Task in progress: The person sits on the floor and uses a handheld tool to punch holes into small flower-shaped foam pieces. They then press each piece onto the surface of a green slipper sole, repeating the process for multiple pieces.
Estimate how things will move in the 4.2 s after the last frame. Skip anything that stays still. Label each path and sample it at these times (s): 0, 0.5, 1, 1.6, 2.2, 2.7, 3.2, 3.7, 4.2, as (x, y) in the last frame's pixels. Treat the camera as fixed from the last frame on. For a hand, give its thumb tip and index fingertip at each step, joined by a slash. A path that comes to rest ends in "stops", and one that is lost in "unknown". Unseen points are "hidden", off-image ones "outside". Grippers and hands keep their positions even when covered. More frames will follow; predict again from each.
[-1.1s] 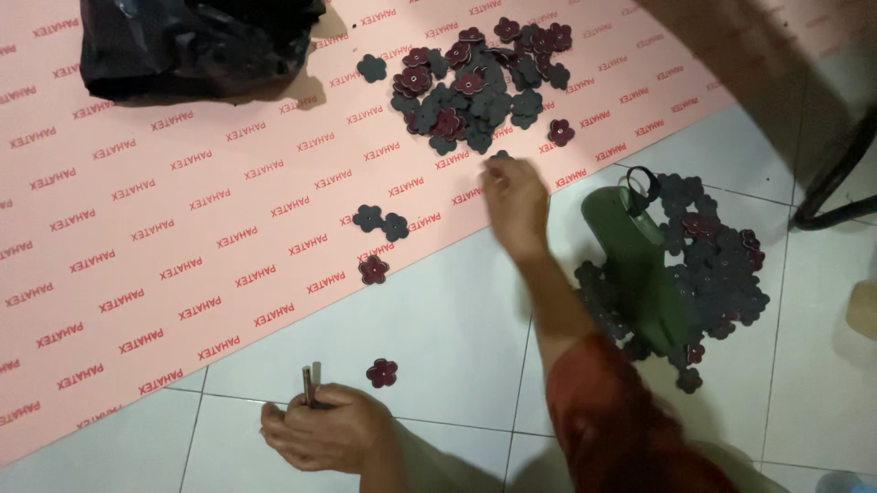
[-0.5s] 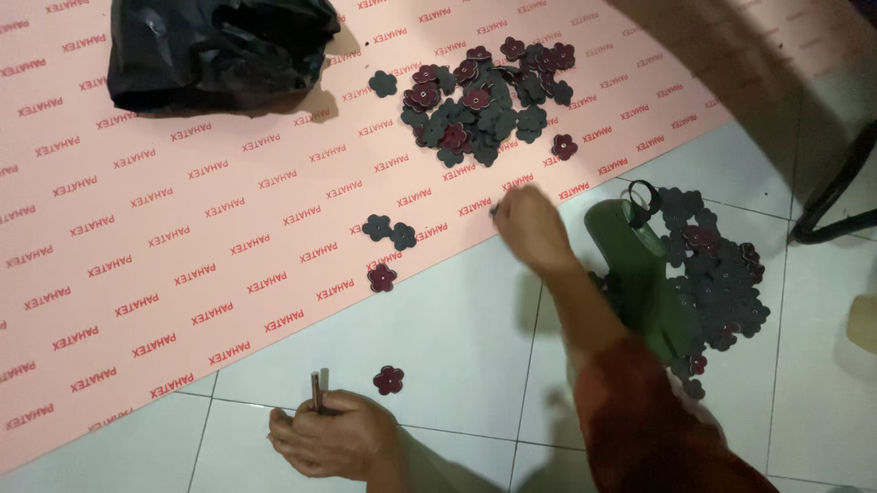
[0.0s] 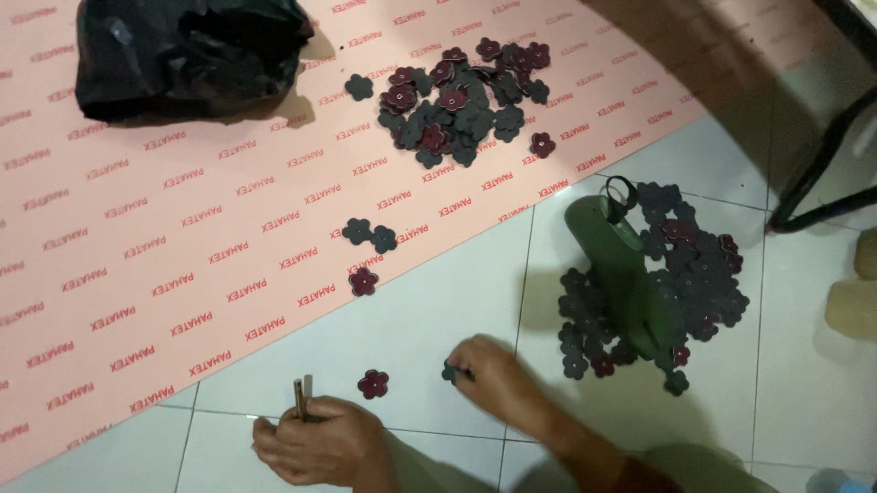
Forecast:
maroon and dark foam flower: (543, 144) (543, 144) (470, 282) (469, 308) (463, 316) stops
dark foam flower: hidden hidden hidden hidden hidden (473, 122) (496, 162) (489, 301) (485, 301)
right hand: (459, 375)/(457, 365) (521, 143)/(538, 130) (472, 281)/(470, 278) (475, 316)/(478, 316) (476, 261)/(475, 248) (445, 137)/(473, 80) (485, 175)/(499, 147) (503, 326)/(510, 284) (495, 307)/(497, 302)

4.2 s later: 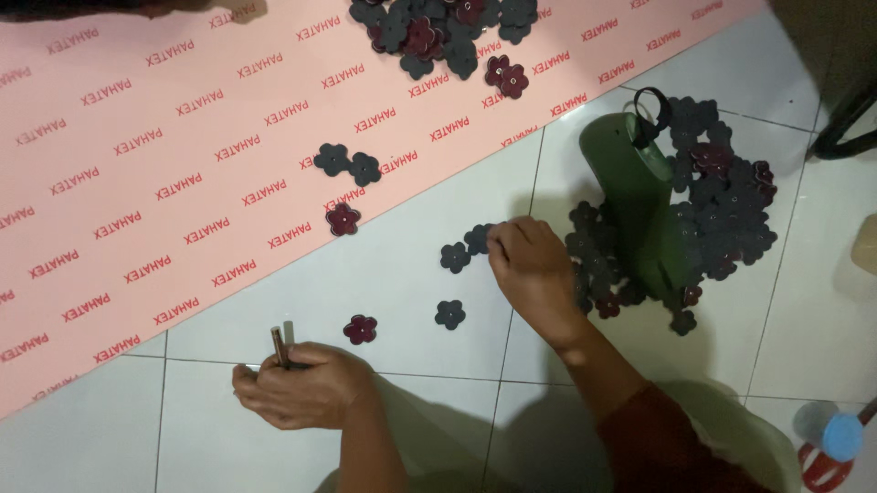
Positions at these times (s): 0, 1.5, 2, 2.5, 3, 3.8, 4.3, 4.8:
metal hole punch tool: (279, 346) (281, 343) (279, 346) (279, 345) (280, 345) (285, 341) (291, 337) (295, 334)
dark foam flower: (480, 240) (464, 219) stops
dark foam flower: hidden (513, 229) (490, 229) stops
dark foam flower: hidden (512, 281) (512, 281) (512, 281) (501, 254) stops
maroon and dark foam flower: (513, 79) (513, 79) (513, 79) (513, 79) (513, 79) (512, 69) (414, 247) (409, 246)
maroon and dark foam flower: (497, 70) (497, 70) (497, 70) (497, 70) (497, 70) (506, 67) (406, 249) (406, 251)
left hand: (279, 353)/(283, 364) (280, 349)/(281, 359) (279, 351)/(284, 362) (282, 350)/(283, 358) (282, 349)/(283, 359) (285, 346)/(286, 355) (294, 347)/(287, 350) (295, 343)/(286, 348)
right hand: (491, 245)/(494, 239) (488, 232)/(491, 226) (499, 240)/(503, 239) (519, 267)/(523, 261) (511, 261)/(514, 263) (500, 73)/(509, 58) (416, 281)/(420, 254) (420, 250)/(417, 251)

